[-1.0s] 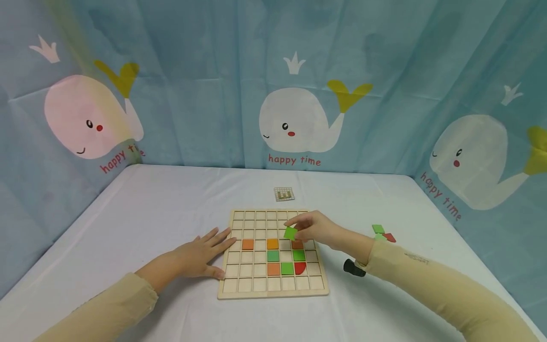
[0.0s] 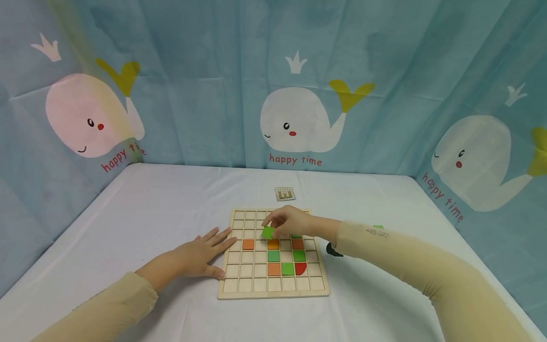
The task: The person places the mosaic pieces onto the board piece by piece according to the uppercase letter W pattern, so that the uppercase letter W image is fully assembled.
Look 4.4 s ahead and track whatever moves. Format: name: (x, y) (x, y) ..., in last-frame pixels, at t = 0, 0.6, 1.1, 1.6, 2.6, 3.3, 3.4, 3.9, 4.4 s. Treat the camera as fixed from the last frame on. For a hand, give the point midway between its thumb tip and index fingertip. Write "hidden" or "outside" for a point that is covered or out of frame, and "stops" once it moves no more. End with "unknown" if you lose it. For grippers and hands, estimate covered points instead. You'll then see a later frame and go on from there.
green square mosaic tile: (268, 233) (252, 229) (250, 231) stops
right hand: (261, 234) (245, 230) (242, 231) (241, 233) (282, 219) (324, 213) (330, 213) (357, 213) (373, 213)

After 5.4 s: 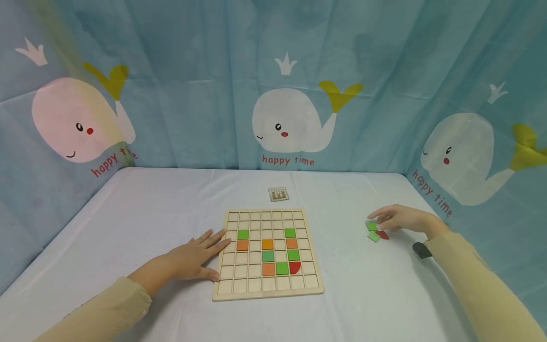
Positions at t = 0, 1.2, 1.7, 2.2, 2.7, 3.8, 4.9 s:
green square mosaic tile: (372, 226) (371, 226) (370, 225) (370, 225) (369, 224) (358, 210) (327, 215)
right hand: (371, 225) (367, 228) (368, 229) (367, 229) (367, 228) (358, 210) (326, 216)

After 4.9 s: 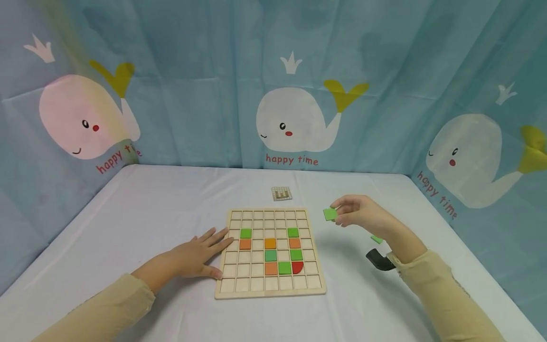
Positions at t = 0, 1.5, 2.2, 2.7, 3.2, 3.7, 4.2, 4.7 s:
green square mosaic tile: (331, 215) (285, 245) (269, 259) (262, 261) (259, 263) (258, 262) (258, 267) (257, 269)
right hand: (329, 216) (281, 246) (265, 259) (257, 263) (253, 262) (252, 262) (250, 268) (251, 263)

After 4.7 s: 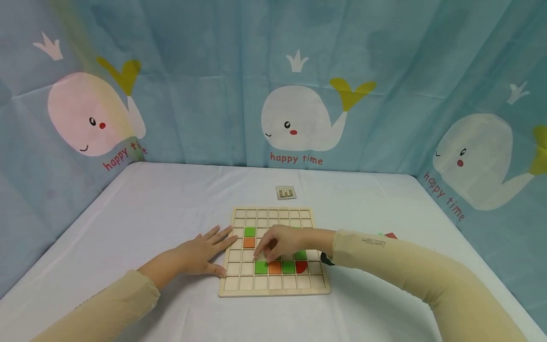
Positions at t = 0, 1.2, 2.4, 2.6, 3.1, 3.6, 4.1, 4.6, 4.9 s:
light green square mosaic tile: (382, 236) (382, 236) (382, 236) (383, 238) (383, 240) (382, 238) (373, 225) (355, 222) (340, 232)
right hand: (255, 262) (348, 218) (379, 241) (379, 242) (381, 244) (379, 242) (368, 231) (350, 228) (336, 234)

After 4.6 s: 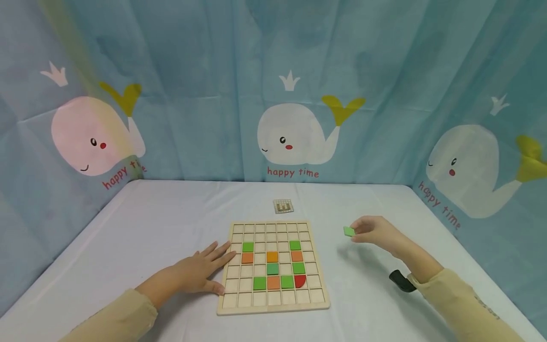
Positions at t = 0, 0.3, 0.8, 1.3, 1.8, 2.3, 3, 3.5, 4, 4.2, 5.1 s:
light green square mosaic tile: (350, 232) (336, 243) (319, 248) (299, 250) (284, 257) (268, 263) (253, 267) (247, 269) stops
right hand: (347, 238) (333, 245) (314, 252) (295, 253) (279, 261) (265, 267) (249, 271) (243, 275) (242, 275) (245, 272) (297, 239)

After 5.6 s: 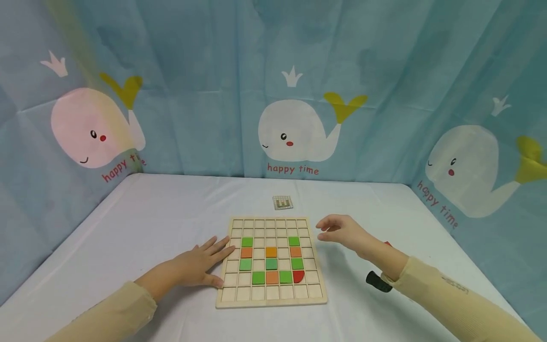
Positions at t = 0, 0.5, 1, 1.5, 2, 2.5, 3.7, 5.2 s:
red quarter-circle mosaic tile: (387, 244) (387, 244) (387, 244) (387, 244) (387, 246) (388, 246) (360, 236) (301, 250)
right hand: (313, 234) (337, 224) (365, 228) (379, 242) (384, 250) (387, 251) (351, 233) (293, 253)

